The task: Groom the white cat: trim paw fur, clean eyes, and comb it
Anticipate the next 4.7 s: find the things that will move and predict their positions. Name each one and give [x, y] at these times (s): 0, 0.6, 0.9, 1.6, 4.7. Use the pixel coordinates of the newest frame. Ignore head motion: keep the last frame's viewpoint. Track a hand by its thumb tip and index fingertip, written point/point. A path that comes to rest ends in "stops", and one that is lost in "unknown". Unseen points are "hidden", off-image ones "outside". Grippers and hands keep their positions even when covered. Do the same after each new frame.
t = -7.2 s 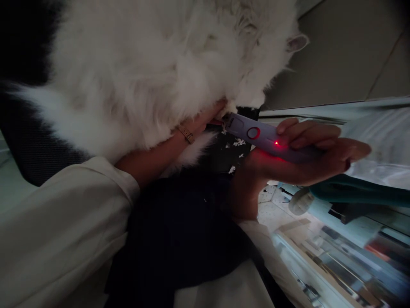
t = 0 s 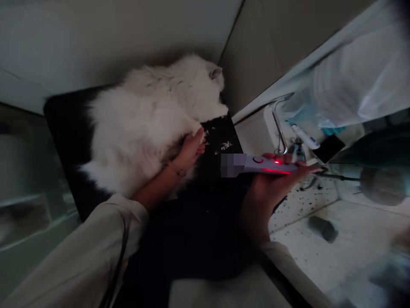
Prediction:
lavender electric pet trimmer: [266, 165] [268, 206] [313, 225] [332, 233] [284, 191]
left hand: [208, 128]/[204, 140] [236, 159]/[229, 171] [268, 202]/[251, 202] [276, 207]/[258, 204] [252, 195]/[246, 180]
right hand: [316, 165]/[298, 166] [263, 179]/[257, 181] [283, 189]/[278, 185] [294, 193]/[283, 187] [324, 217]/[306, 208]

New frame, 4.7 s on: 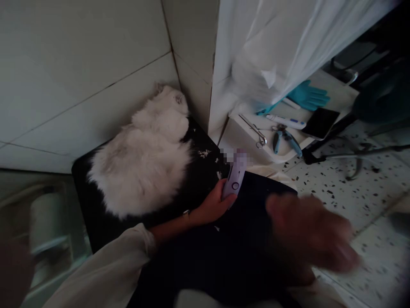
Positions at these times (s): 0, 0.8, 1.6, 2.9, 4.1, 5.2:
lavender electric pet trimmer: [235, 177] [279, 134] [264, 119] [264, 129] stops
left hand: [234, 194]/[230, 181] [211, 163]/[212, 157] [231, 162]/[222, 148] [162, 190]/[167, 179] [138, 182]/[117, 170] [148, 193]/[144, 188]
right hand: [286, 194]/[270, 190] [271, 136]/[283, 127] [257, 127]/[265, 118] [204, 224]/[199, 217] [227, 214]/[224, 208] [170, 107]/[168, 102]

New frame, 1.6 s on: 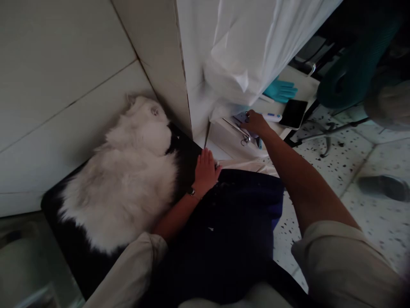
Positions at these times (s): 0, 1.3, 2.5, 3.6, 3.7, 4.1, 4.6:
lavender electric pet trimmer: [243, 118] [246, 130] stops
fluffy white cat: [122, 180] [122, 180] [122, 180] [133, 174] [129, 173] [132, 176] [127, 177]
left hand: [220, 166]/[210, 153] [152, 218]/[156, 202] [125, 208]/[97, 201] [139, 217]/[134, 212] [141, 217]/[137, 212] [130, 218]/[126, 213] unknown
right hand: [239, 127]/[244, 117] [205, 236]/[199, 229] [226, 223]/[222, 217] [147, 121]/[145, 116] [140, 112]/[140, 111] [141, 119]/[148, 120] [161, 134]/[170, 141]

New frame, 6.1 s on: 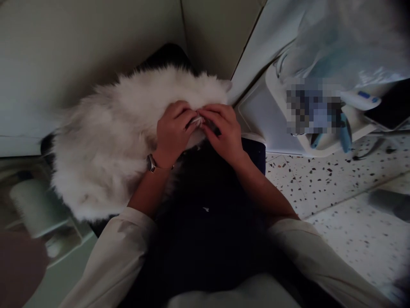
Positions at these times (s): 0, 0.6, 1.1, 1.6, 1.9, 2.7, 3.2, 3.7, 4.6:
fluffy white cat: [135, 137] [135, 132] [142, 126] [139, 131] [134, 129] [133, 128] [133, 128] [135, 127] [174, 93]
left hand: [202, 114]/[197, 119] [200, 90]/[194, 102] [197, 95]/[193, 96] [196, 109]/[195, 100] [191, 105]/[193, 97] [193, 97]/[198, 92] [195, 96]/[194, 92] [189, 89]/[187, 85] [201, 106]/[213, 80]
right hand: [202, 123]/[194, 113] [209, 97]/[204, 89] [201, 115]/[196, 104] [198, 101]/[191, 95] [197, 96]/[191, 91] [199, 111]/[195, 91] [198, 106]/[189, 96] [196, 94]/[192, 103] [320, 144]/[295, 155]

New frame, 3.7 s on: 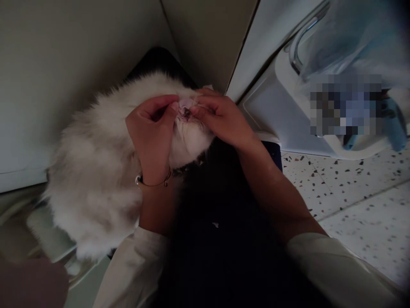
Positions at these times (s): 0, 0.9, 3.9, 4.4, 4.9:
fluffy white cat: [122, 158] [153, 119] [186, 119] [176, 120] [167, 122]
left hand: [178, 104]/[175, 99] [195, 122]/[204, 93] [223, 96]/[202, 77] unknown
right hand: [188, 108]/[185, 118] [365, 160]/[324, 171] [392, 187]/[383, 181] [395, 186]/[401, 181] outside

